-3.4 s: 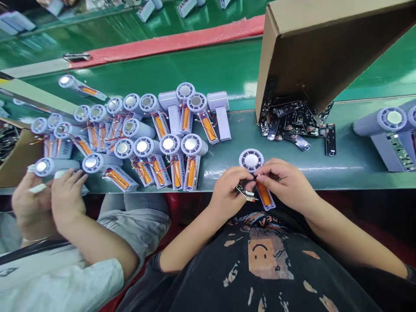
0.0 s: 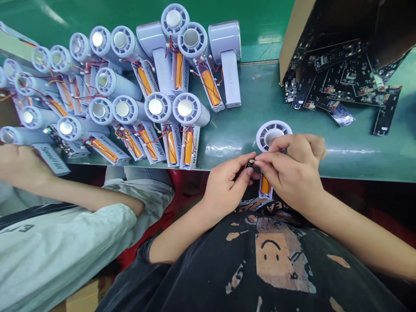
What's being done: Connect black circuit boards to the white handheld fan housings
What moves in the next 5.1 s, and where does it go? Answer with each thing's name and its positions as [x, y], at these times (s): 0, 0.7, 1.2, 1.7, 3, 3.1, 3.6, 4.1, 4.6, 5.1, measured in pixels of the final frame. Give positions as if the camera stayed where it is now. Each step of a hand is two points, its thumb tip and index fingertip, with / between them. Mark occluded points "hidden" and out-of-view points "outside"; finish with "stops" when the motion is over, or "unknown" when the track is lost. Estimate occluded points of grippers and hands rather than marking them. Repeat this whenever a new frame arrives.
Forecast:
white handheld fan housing: [270, 153] [272, 158] stops
black circuit board: [249, 166] [251, 177] [253, 163] [254, 174] [255, 178] [255, 177] [256, 173] [260, 169] [260, 168] [262, 171]
left hand: [251, 168]/[259, 155] [256, 175]/[269, 168] [253, 174]/[276, 164] [273, 176]/[272, 177] [268, 181]/[267, 175] [269, 180]/[267, 179] [270, 174]/[265, 175] [270, 178]/[268, 155] [266, 171]/[268, 164] [268, 176]/[273, 166]
right hand: [259, 159]/[258, 166] [284, 160]/[287, 154] [284, 162]/[281, 160] [277, 172]/[271, 175] [270, 177]/[267, 182] [270, 176]/[267, 181] [272, 171]/[273, 176] [272, 169]/[275, 174] [271, 167]/[271, 173] [273, 167]/[275, 174]

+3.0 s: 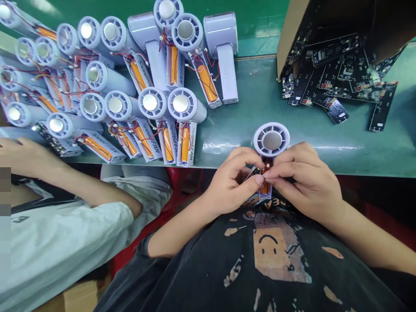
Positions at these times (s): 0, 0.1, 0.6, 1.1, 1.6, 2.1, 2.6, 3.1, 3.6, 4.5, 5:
white handheld fan housing: [268, 158] [269, 158] [269, 157] [270, 157] [269, 157] [270, 156] [271, 155] [271, 156] [273, 156] [274, 146] [275, 146]
black circuit board: [252, 174] [252, 173] [253, 169] [257, 165] [258, 164] [259, 167] [262, 169] [260, 170] [260, 162] [252, 164] [255, 160]
left hand: [265, 177]/[264, 171] [266, 176]/[264, 175] [267, 170]/[262, 171] [267, 174]/[265, 151] [263, 168]/[265, 160] [265, 172]/[270, 162] [266, 175]/[269, 166] [261, 171]/[272, 164] [254, 166]/[266, 161] [262, 166]/[259, 162] [257, 165]/[256, 158]
right hand: [267, 173]/[264, 179] [267, 172]/[264, 177] [269, 167]/[270, 172] [269, 165]/[272, 170] [268, 164]/[269, 169] [270, 163]/[272, 170] [278, 160]/[268, 161] [268, 163]/[266, 165] [272, 155]/[271, 160] [265, 158]/[262, 162] [265, 155]/[272, 169]

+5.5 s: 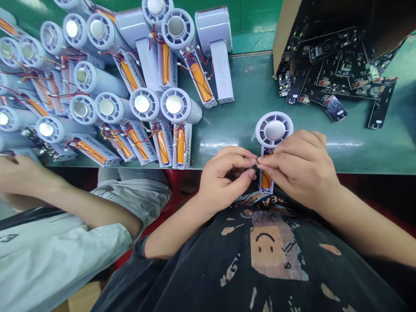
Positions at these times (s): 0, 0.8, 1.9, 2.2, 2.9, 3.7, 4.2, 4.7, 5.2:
black circuit board: [254, 165] [282, 166] [286, 169] [285, 168] [286, 164] [294, 162] [293, 157] [291, 157] [298, 163]
left hand: [254, 172]/[257, 170] [258, 175]/[264, 148] [262, 150]/[265, 150] [266, 154]/[267, 149] [275, 132]/[302, 119] [269, 137]/[284, 108] [266, 159]/[280, 116] [274, 153]/[281, 115] [272, 145]/[275, 109]
right hand: [261, 161]/[262, 167] [274, 176]/[265, 182] [277, 162]/[270, 178] [277, 160]/[270, 174] [281, 153]/[279, 162] [282, 151]/[281, 157] [286, 152]/[280, 158] [286, 154]/[280, 158] [289, 163]/[285, 153]

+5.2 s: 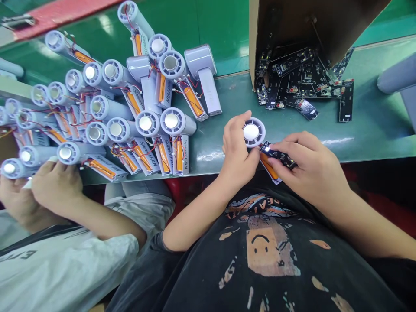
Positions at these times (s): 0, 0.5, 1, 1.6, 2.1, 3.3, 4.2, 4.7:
white handheld fan housing: [259, 147] [257, 149] [258, 150] [258, 152] [257, 152] [264, 145] [415, 90] [408, 88]
black circuit board: [279, 157] [278, 161] [279, 161] [275, 164] [273, 159] [279, 150] outside [412, 106]
left hand: [257, 145]/[253, 114] [255, 156]/[252, 122] [257, 151]/[256, 125] [253, 160]/[250, 128] [257, 159]/[249, 127] [259, 161]/[262, 129] [240, 156]/[240, 135] [239, 157]/[242, 143]
right hand: [271, 158]/[268, 150] [275, 162]/[270, 154] [273, 162]/[269, 154] [271, 163]/[268, 158] [271, 159]/[266, 155] [283, 161]/[275, 154] [403, 115]/[403, 102] [401, 116]/[408, 102]

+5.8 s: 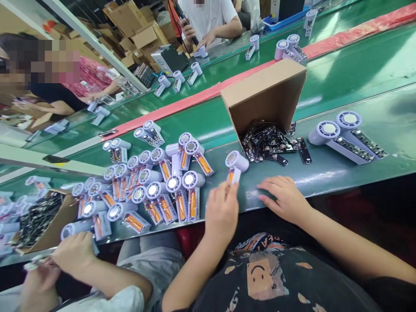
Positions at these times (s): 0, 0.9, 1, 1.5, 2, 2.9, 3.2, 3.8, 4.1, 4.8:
white handheld fan housing: [235, 170] [252, 180] [251, 179] [251, 180] [250, 181] [253, 182] [252, 182] [246, 182] [249, 185] [249, 186]
black circuit board: hidden [262, 147] [268, 141] [237, 191] [243, 192] [247, 191] [245, 188] [230, 201] [224, 201] [210, 212]
left hand: [233, 197]/[239, 183] [242, 191]/[243, 176] [243, 203]/[243, 185] [237, 200]/[237, 194] [240, 199]/[244, 192] [245, 198]/[248, 191] [244, 196]/[247, 191] [235, 212]/[237, 204] [226, 211]/[231, 197] [211, 213]/[204, 214]
right hand: [260, 194]/[257, 187] [268, 149]/[263, 147] [271, 159]/[265, 152] [269, 181]/[265, 177] [264, 181]/[259, 185] [269, 177]/[266, 179] [265, 182]/[258, 182] [248, 194]/[244, 197] [245, 197]/[242, 200] [245, 198]/[240, 200]

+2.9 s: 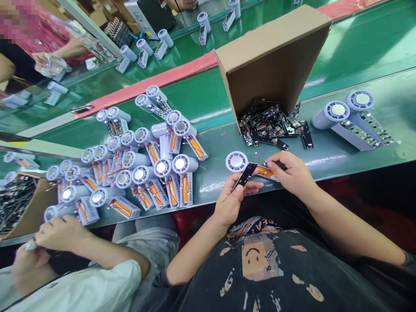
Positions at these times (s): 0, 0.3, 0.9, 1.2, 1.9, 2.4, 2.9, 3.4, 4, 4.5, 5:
black circuit board: [244, 178] [242, 174] [226, 187] [219, 188] [204, 199] [226, 191] [227, 185] [234, 184] [237, 186] [233, 193] [235, 187]
left hand: [242, 185]/[245, 178] [242, 182]/[244, 177] [231, 199]/[233, 190] [221, 197]/[227, 183] [204, 201]/[198, 201] [237, 188]/[238, 188] [239, 182]/[237, 188] [237, 185]/[241, 181] [237, 189]/[243, 181] [237, 194]/[243, 184] [238, 190]/[241, 176]
right hand: [269, 162]/[265, 165] [265, 168]/[257, 168] [245, 180]/[241, 183] [242, 183]/[238, 186] [241, 185]/[236, 186] [240, 184]/[238, 186] [241, 182]/[238, 182] [243, 178]/[244, 183] [241, 179]/[243, 186] [256, 175]/[249, 175] [254, 174]/[252, 174]

